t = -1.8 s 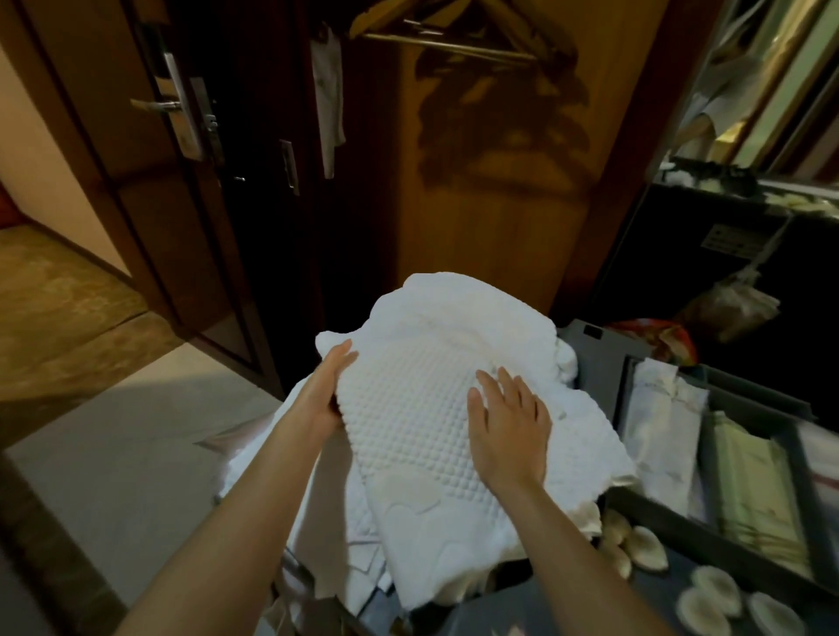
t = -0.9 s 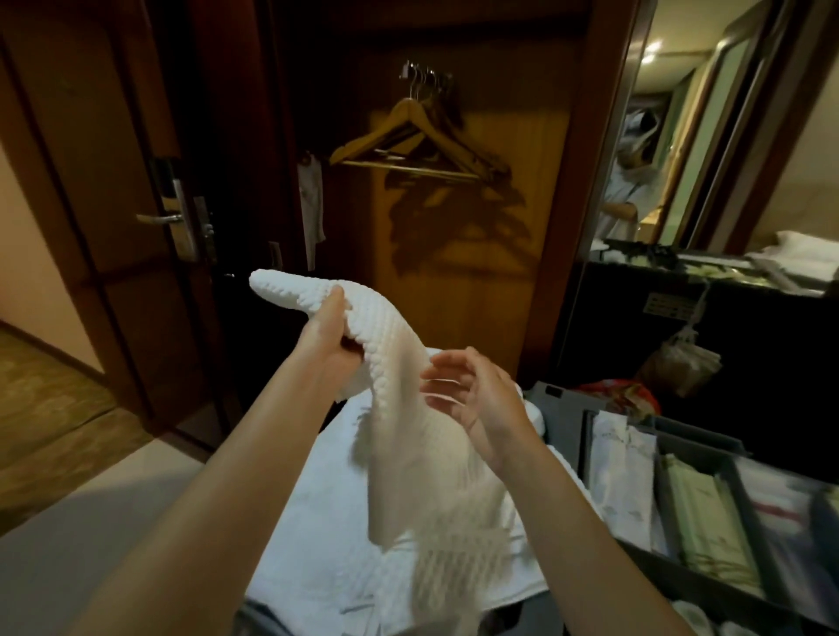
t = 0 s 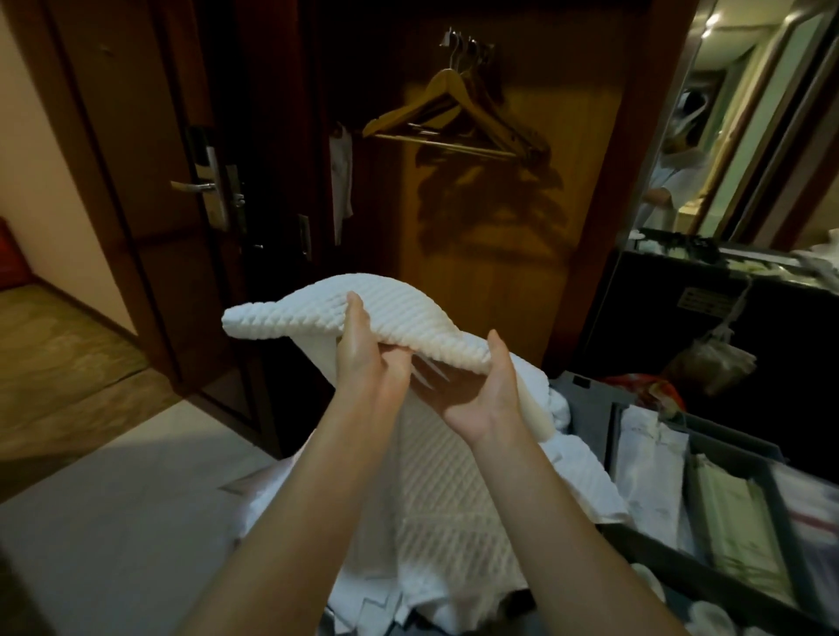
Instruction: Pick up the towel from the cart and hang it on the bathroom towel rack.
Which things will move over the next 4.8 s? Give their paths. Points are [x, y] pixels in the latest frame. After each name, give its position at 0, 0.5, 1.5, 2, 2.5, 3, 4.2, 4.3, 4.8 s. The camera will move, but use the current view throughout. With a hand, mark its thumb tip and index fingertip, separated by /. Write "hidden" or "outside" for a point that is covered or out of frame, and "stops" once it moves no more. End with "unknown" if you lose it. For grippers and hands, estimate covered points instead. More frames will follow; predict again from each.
white textured folded towel: [387, 328] [352, 364] hidden hidden hidden hidden hidden hidden hidden
left hand: [362, 290]/[373, 302] [247, 357]/[268, 360] unknown
right hand: [484, 326]/[438, 337] [442, 327]/[411, 330] outside unknown

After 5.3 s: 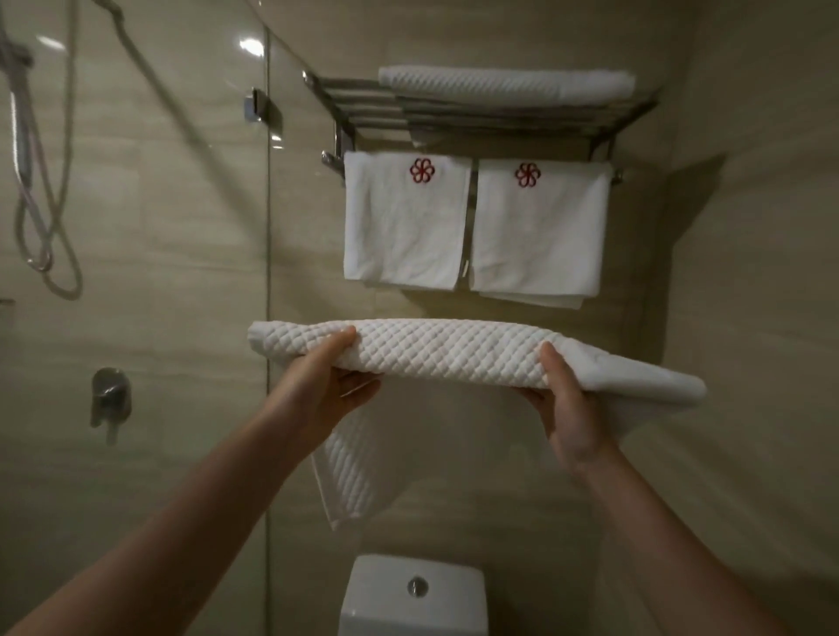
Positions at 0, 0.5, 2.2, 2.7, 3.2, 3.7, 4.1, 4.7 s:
white textured folded towel: [452, 370] [451, 190] outside [494, 48] [484, 52] [496, 59] [510, 59] [517, 65]
left hand: [358, 331]/[370, 331] [367, 163]/[392, 173] [458, 33]/outside unknown
right hand: [541, 344]/[523, 334] [522, 135]/[501, 138] outside [521, 51]/[523, 67] [526, 34]/[529, 60] [595, 26]/[616, 21] [629, 29]/[627, 30] [626, 33]/[629, 34]

